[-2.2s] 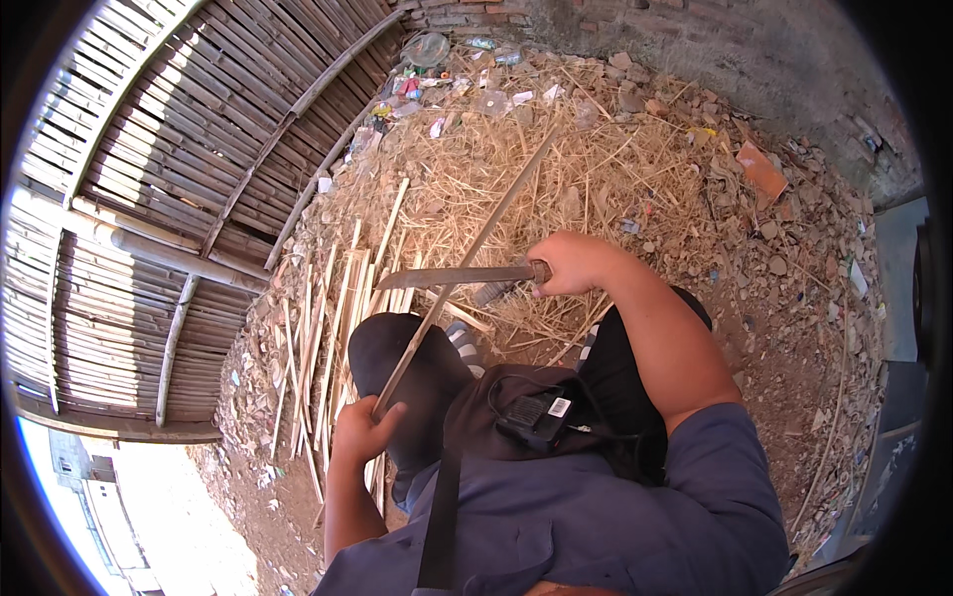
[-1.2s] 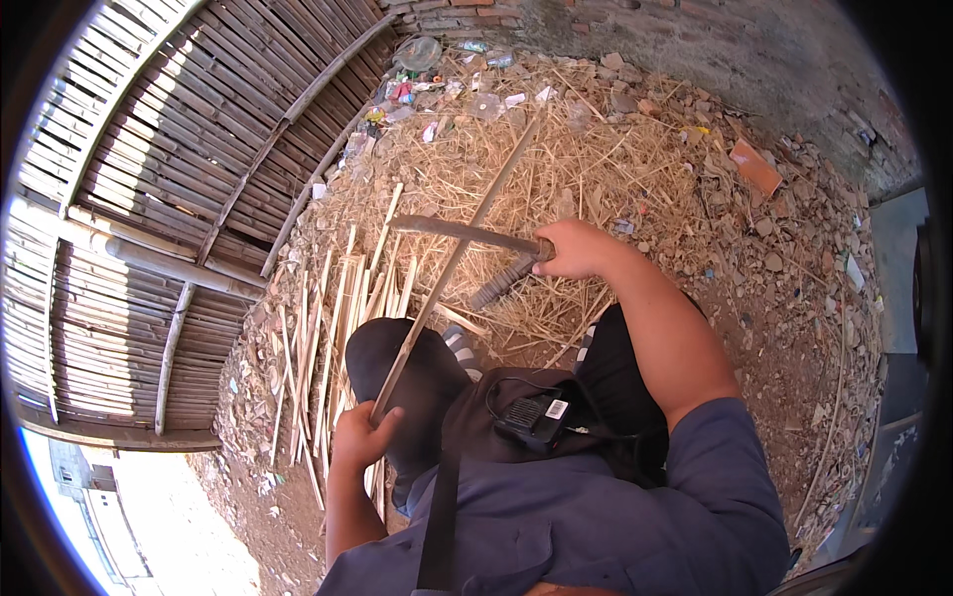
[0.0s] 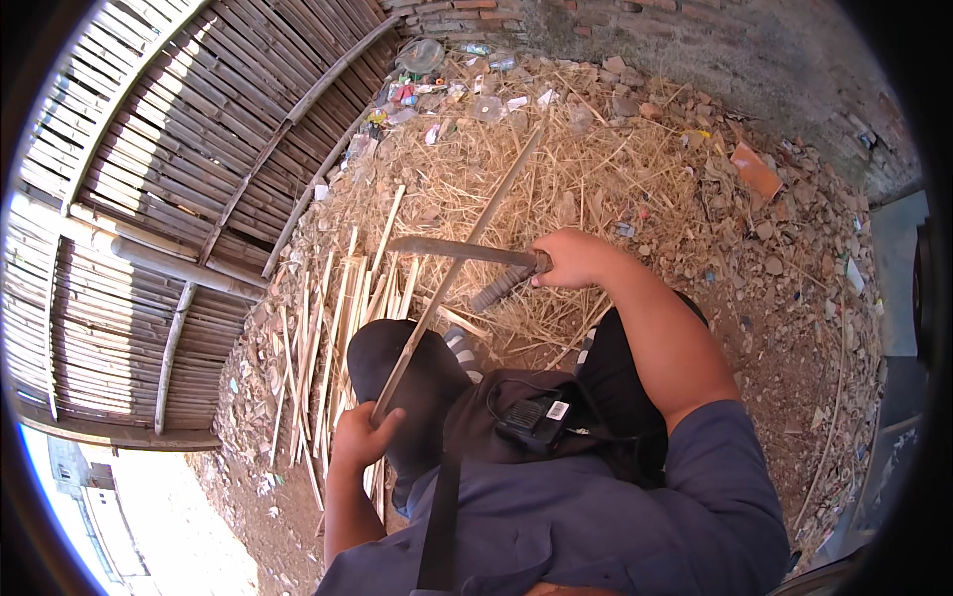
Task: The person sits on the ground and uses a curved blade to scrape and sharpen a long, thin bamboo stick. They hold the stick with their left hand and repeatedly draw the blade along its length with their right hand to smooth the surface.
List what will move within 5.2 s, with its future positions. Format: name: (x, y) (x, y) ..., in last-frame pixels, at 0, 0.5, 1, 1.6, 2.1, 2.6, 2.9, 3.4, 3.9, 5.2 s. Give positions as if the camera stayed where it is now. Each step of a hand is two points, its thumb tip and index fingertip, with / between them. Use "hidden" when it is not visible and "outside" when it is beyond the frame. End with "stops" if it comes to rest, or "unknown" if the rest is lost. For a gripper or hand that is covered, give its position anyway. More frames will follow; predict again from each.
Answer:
curved machete blade: (471, 250) (496, 190) (513, 171) (508, 176) (465, 253) (477, 235) (525, 162) (475, 219) (453, 279) (460, 263)
right hand: (536, 285)/(543, 267) (546, 249)/(558, 235) (552, 233)/(567, 220) (551, 240)/(564, 229) (535, 283)/(540, 262) (539, 280)/(542, 256) (557, 230)/(572, 218) (535, 263)/(551, 247) (526, 294)/(532, 275) (532, 288)/(537, 267)

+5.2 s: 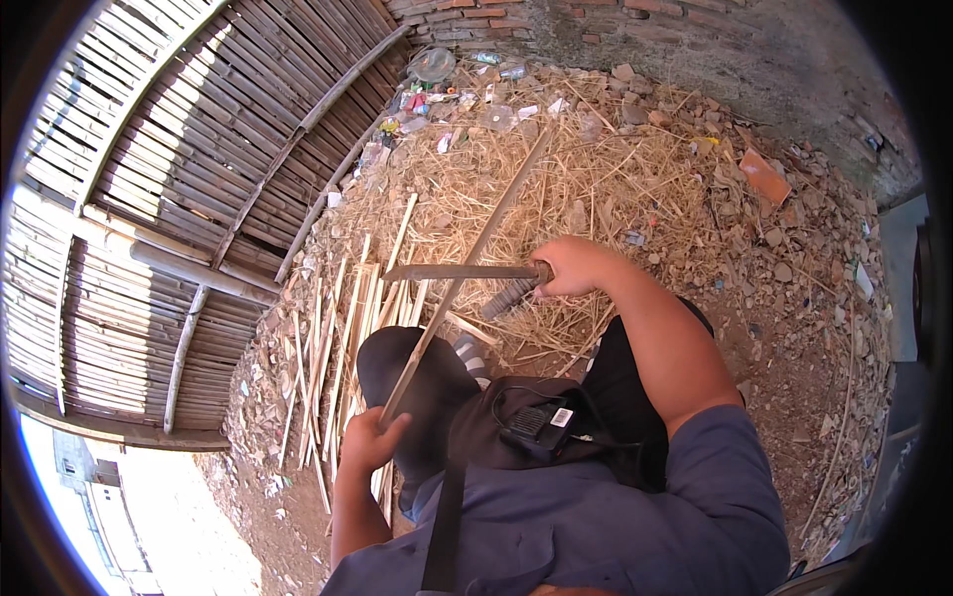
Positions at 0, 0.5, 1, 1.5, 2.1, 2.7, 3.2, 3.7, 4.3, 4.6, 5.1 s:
curved machete blade: (469, 271) (480, 254) (514, 202) (487, 243) (491, 233) (488, 234) (484, 261) (476, 265) (468, 285) (522, 179) (481, 246)
right hand: (540, 296)/(545, 275) (544, 288)/(552, 270) (561, 258)/(574, 242) (552, 283)/(556, 261) (550, 278)/(560, 261) (550, 280)/(557, 260) (557, 291)/(563, 273) (548, 288)/(550, 267) (543, 301)/(547, 283) (567, 237)/(580, 222) (547, 279)/(553, 259)

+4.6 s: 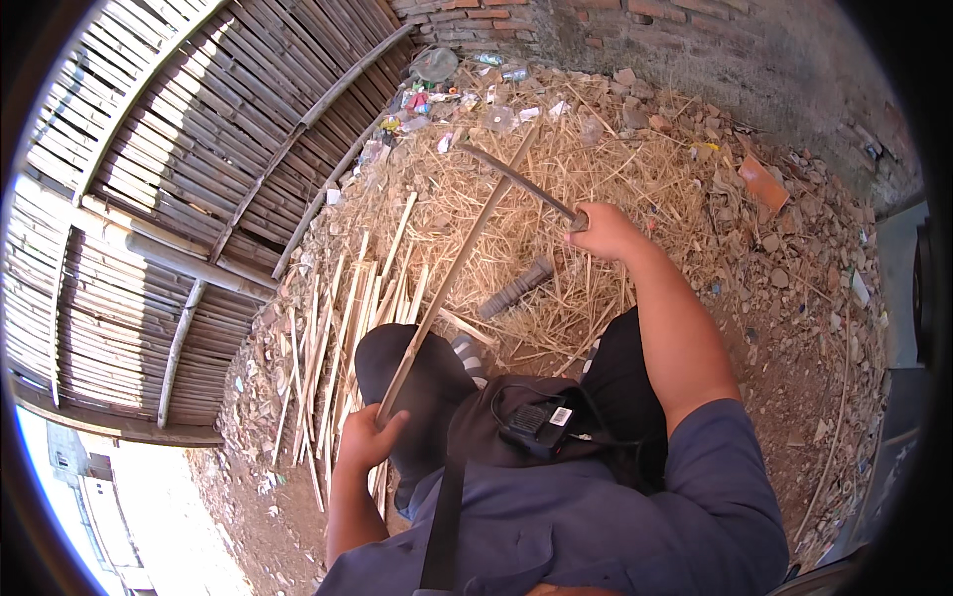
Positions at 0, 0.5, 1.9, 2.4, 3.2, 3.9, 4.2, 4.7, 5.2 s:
curved machete blade: (523, 180) (480, 246) (493, 228) (485, 242) (496, 219) (486, 229) (496, 224) (505, 208) (503, 211)
right hand: (566, 239)/(578, 224) (546, 280)/(552, 260) (553, 269)/(560, 249) (545, 282)/(554, 263) (551, 270)/(556, 244) (549, 276)/(555, 254) (556, 273)/(560, 249) (562, 264)/(569, 242) (558, 266)/(564, 240)

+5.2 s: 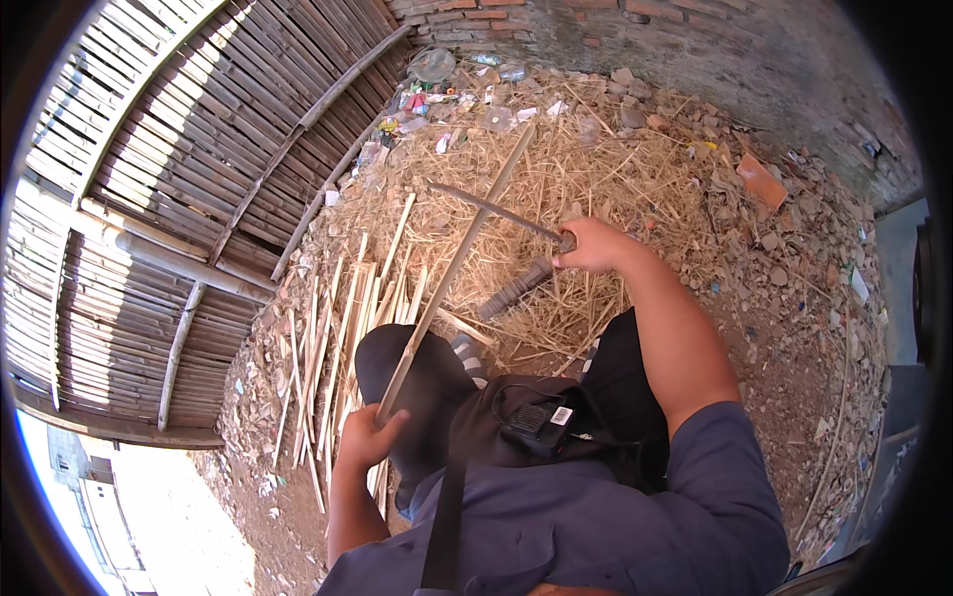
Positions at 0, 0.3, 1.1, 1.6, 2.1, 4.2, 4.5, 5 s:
curved machete blade: (502, 212) (492, 224) (490, 230) (498, 232) (489, 232) (471, 274) (491, 232) (497, 232)
right hand: (557, 265)/(563, 240) (557, 271)/(560, 248) (554, 275)/(556, 253) (560, 273)/(563, 249) (551, 279)/(554, 254) (543, 297)/(547, 278) (554, 278)/(556, 256) (559, 273)/(564, 255)

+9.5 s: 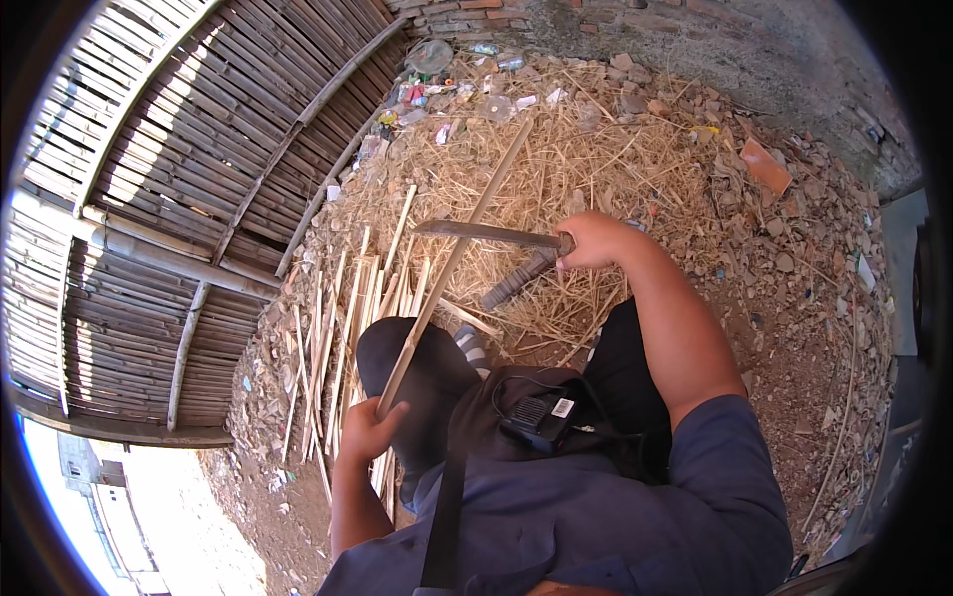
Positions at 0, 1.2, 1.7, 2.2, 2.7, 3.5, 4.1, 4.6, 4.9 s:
curved machete blade: (493, 232) (494, 226) (493, 226) (491, 229) (474, 253) (504, 203) (507, 197) (482, 234) (494, 218)

